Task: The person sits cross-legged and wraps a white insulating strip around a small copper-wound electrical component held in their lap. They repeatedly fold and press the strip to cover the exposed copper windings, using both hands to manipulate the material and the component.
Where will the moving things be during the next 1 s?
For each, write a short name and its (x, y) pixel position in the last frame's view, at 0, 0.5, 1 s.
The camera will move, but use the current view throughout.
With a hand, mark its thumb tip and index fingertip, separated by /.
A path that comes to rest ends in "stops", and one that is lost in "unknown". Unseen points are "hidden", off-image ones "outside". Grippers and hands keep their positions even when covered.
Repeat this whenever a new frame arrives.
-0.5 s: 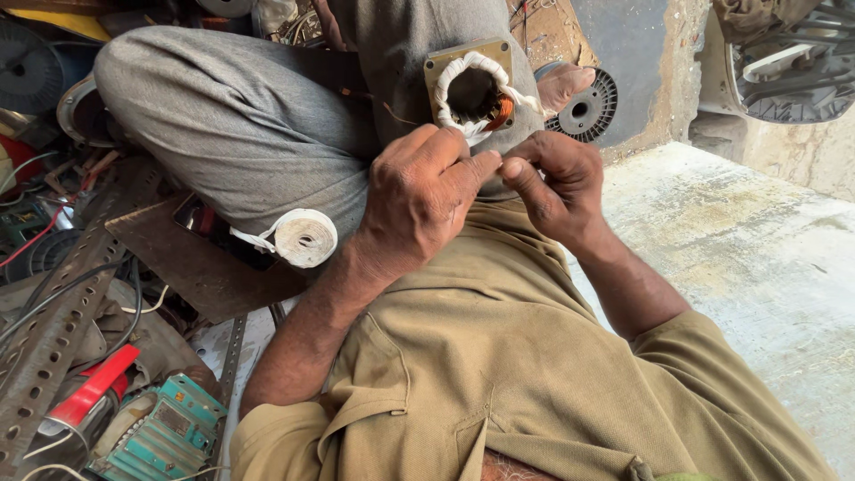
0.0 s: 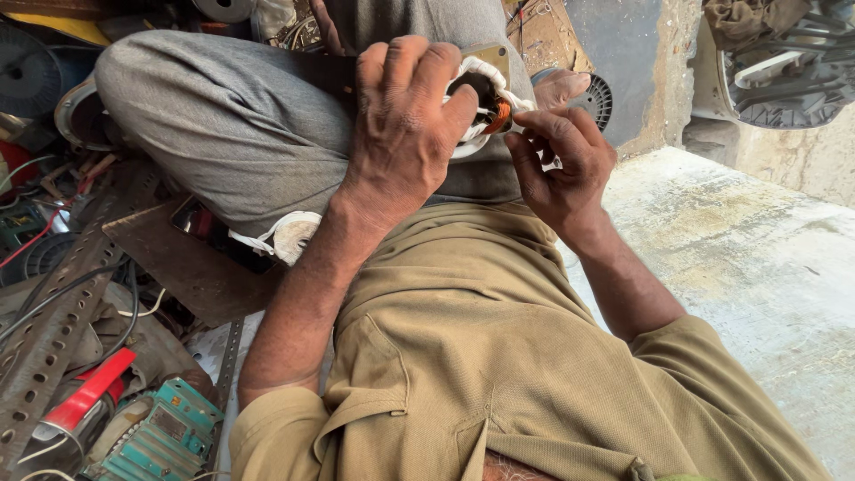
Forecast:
left hand: (461, 105)/(454, 110) (493, 107)/(485, 108) (492, 151)/(478, 91)
right hand: (511, 134)/(521, 116) (508, 126)/(515, 121) (497, 152)/(493, 139)

